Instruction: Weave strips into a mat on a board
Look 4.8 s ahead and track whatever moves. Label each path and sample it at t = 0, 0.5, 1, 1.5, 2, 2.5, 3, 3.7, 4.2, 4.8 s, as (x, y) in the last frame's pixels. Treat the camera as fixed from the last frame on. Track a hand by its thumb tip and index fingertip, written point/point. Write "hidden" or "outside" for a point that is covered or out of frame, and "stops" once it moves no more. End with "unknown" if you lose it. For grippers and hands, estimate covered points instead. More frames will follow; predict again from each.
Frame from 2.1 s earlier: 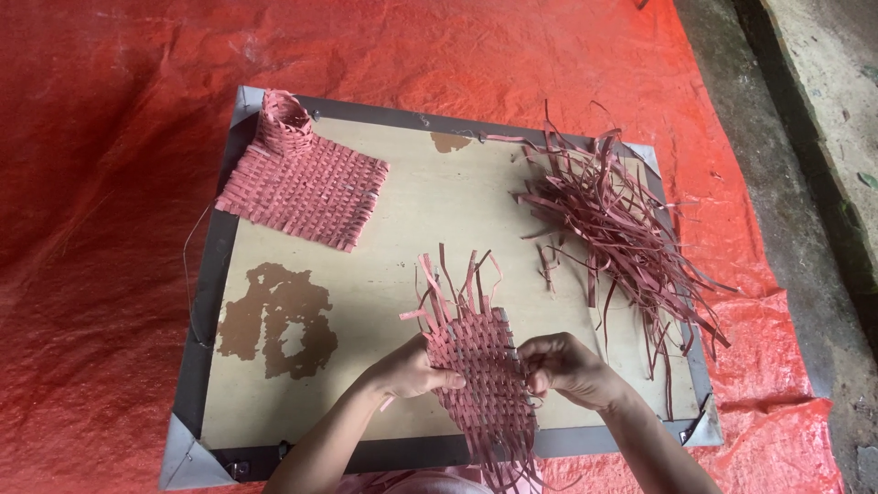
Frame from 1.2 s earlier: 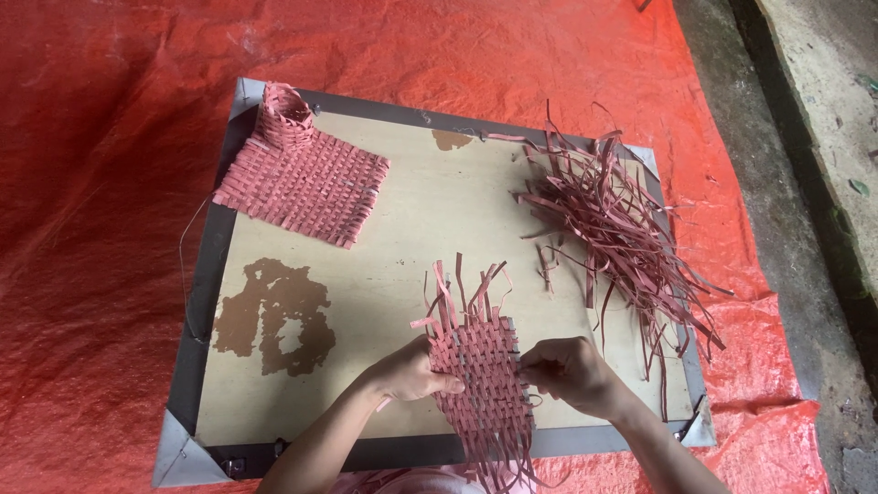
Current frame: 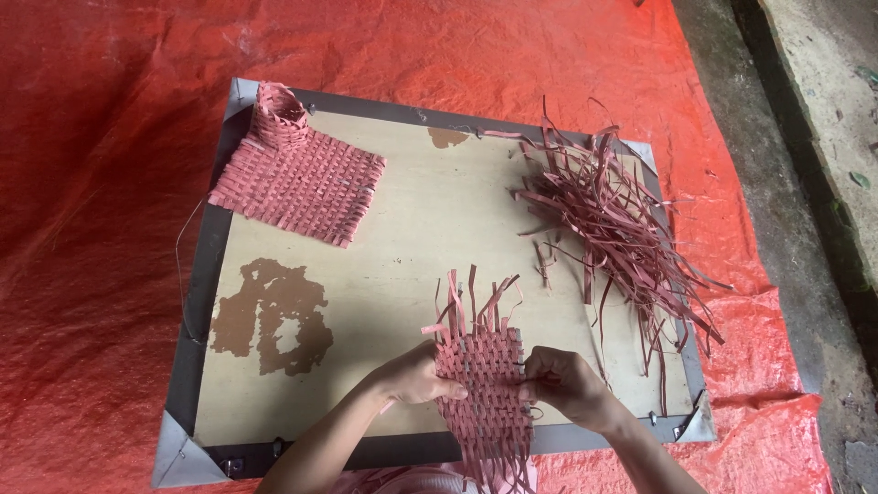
partly woven pink mat with loose strip ends: (486, 384) (478, 387) (474, 384) (477, 378) (469, 367) (468, 360) (446, 328) (440, 324) stops
left hand: (467, 394)/(472, 346) (462, 399)/(465, 391) (466, 390)/(467, 347) (469, 385)/(452, 312) (463, 371)/(433, 320) (462, 362)/(433, 311) (402, 302)/(392, 272) (466, 380)/(452, 326) (448, 346)/(448, 345) (448, 347)/(450, 342)
right hand: (518, 392)/(534, 390) (513, 396)/(529, 394) (509, 397)/(523, 390) (508, 400)/(522, 384) (510, 371)/(511, 371) (498, 359)/(506, 367) (477, 328)/(485, 337) (474, 340)/(471, 337) stops

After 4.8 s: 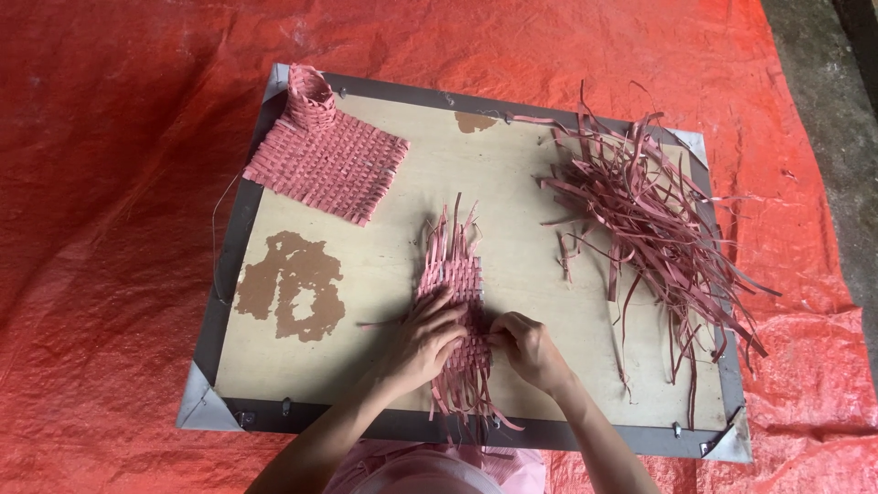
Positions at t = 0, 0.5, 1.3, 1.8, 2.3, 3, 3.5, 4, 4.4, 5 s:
left hand: (460, 342)/(463, 337) (455, 341)/(463, 342) (441, 362)/(470, 343) (445, 363)/(476, 344) (445, 363)/(468, 345) (447, 364)/(472, 338) (450, 360)/(458, 339) (449, 360)/(454, 344) (449, 360)/(453, 342) (449, 349)/(465, 344)
right hand: (493, 334)/(492, 330) (490, 334)/(487, 332) (490, 338)/(488, 336) (487, 338)/(488, 337) (487, 336)/(485, 337) (487, 337)/(493, 337) (484, 335)/(488, 336) (479, 336)/(482, 338) (483, 336)/(483, 337) (495, 341)/(460, 339)

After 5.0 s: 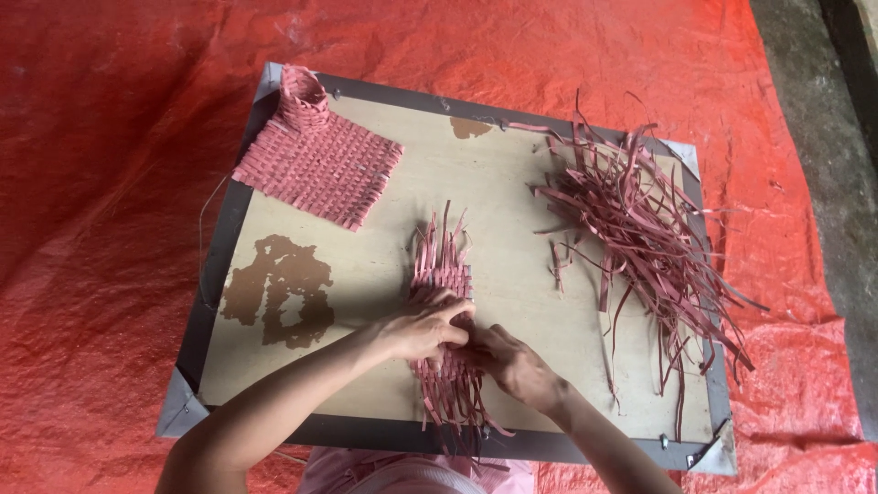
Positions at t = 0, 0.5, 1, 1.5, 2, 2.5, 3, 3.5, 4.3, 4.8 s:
left hand: (439, 357)/(456, 352) (439, 366)/(440, 350) (438, 367)/(441, 350) (440, 366)/(443, 348) (439, 365)/(446, 343) (446, 380)/(445, 343) (446, 381)/(438, 351) (448, 374)/(438, 349) (447, 354)/(438, 350) (394, 351)/(395, 346)
right hand: (487, 351)/(451, 348) (474, 346)/(471, 348) (473, 351)/(475, 356) (474, 342)/(472, 344) (475, 341)/(473, 339) (483, 341)/(474, 337) (472, 345)/(467, 342) (476, 345)/(474, 344) (483, 344)/(483, 343) (474, 368)/(480, 363)

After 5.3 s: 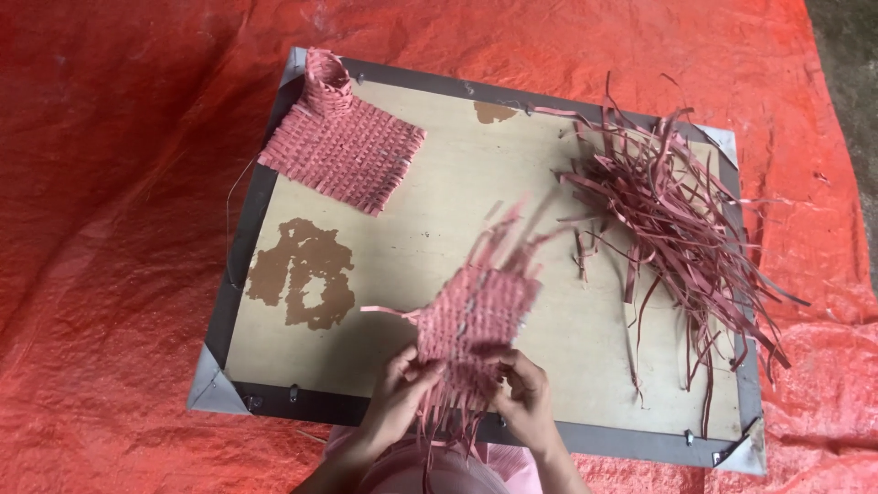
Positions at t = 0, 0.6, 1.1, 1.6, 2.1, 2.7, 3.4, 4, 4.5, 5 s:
partly woven pink mat with loose strip ends: (472, 327) (496, 327) (489, 329) (481, 315) (477, 314) (481, 327) (484, 327) (485, 321) stops
left hand: (444, 367)/(447, 355) (475, 379)/(438, 382) (474, 382)/(468, 380) (466, 358)/(447, 359) (461, 361)/(445, 360) (467, 368)/(448, 379) (469, 364)/(447, 380) (471, 361)/(454, 368) (475, 353)/(461, 332) (468, 339)/(465, 341)
right hand: (482, 378)/(480, 362) (492, 377)/(499, 375) (485, 377)/(495, 371) (494, 366)/(498, 352) (522, 365)/(516, 355) (515, 375)/(525, 353) (523, 377)/(527, 356) (516, 355)/(531, 350) (492, 341)/(494, 341) (483, 346)/(489, 342)

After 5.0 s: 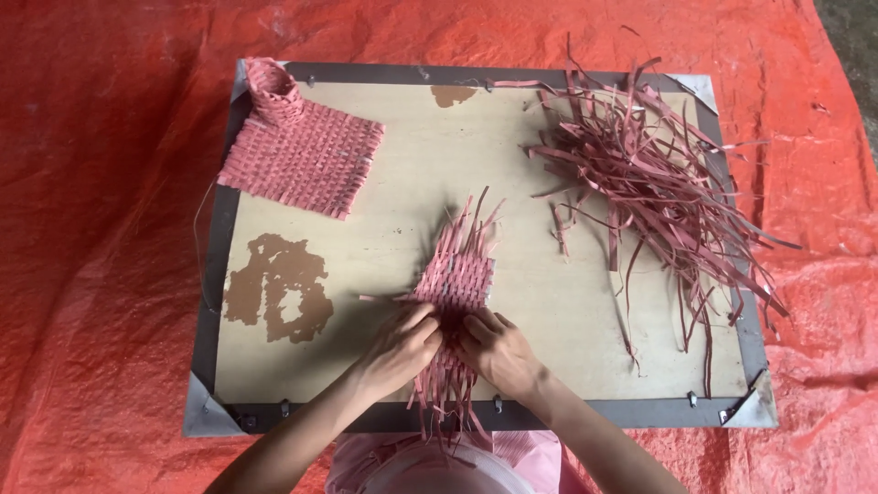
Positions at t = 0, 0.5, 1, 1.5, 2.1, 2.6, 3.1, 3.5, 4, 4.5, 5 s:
left hand: (436, 337)/(434, 340) (438, 339)/(432, 342) (442, 344)/(438, 350) (443, 348)/(439, 357) (443, 349)/(441, 351) (429, 338)/(431, 339) (431, 341)/(433, 338) (438, 340)/(441, 334) (396, 321)/(390, 299) (441, 345)/(425, 303) (440, 337)/(431, 318)
right hand: (451, 342)/(458, 338) (460, 338)/(464, 340) (462, 351)/(469, 346) (473, 355)/(478, 352) (477, 349)/(477, 345) (479, 345)/(480, 342) (478, 341)/(480, 342) (452, 344)/(450, 336) (488, 347)/(489, 342) (482, 347)/(480, 345) (479, 345)/(480, 351)

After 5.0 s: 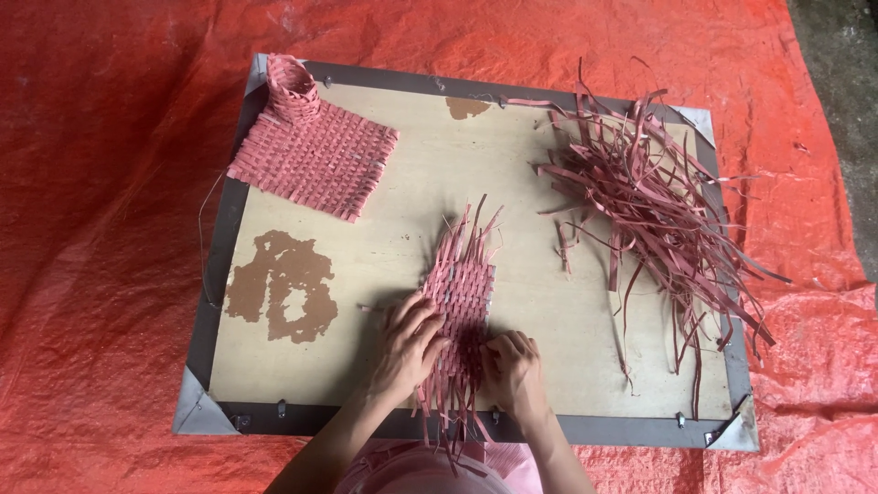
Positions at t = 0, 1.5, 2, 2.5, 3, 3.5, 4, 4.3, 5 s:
left hand: (449, 337)/(441, 317) (436, 330)/(439, 324) (437, 337)/(442, 330) (442, 328)/(443, 325) (435, 318)/(443, 312) (416, 323)/(434, 297) (430, 322)/(430, 313) (429, 324)/(425, 328) (431, 299)/(435, 291)
right hand: (488, 347)/(488, 353) (481, 336)/(476, 334) (484, 333)/(472, 333) (471, 333)/(475, 327) (497, 321)/(492, 315) (491, 334)/(491, 327) (484, 334)/(490, 331) (488, 332)/(488, 334) (503, 317)/(503, 314)

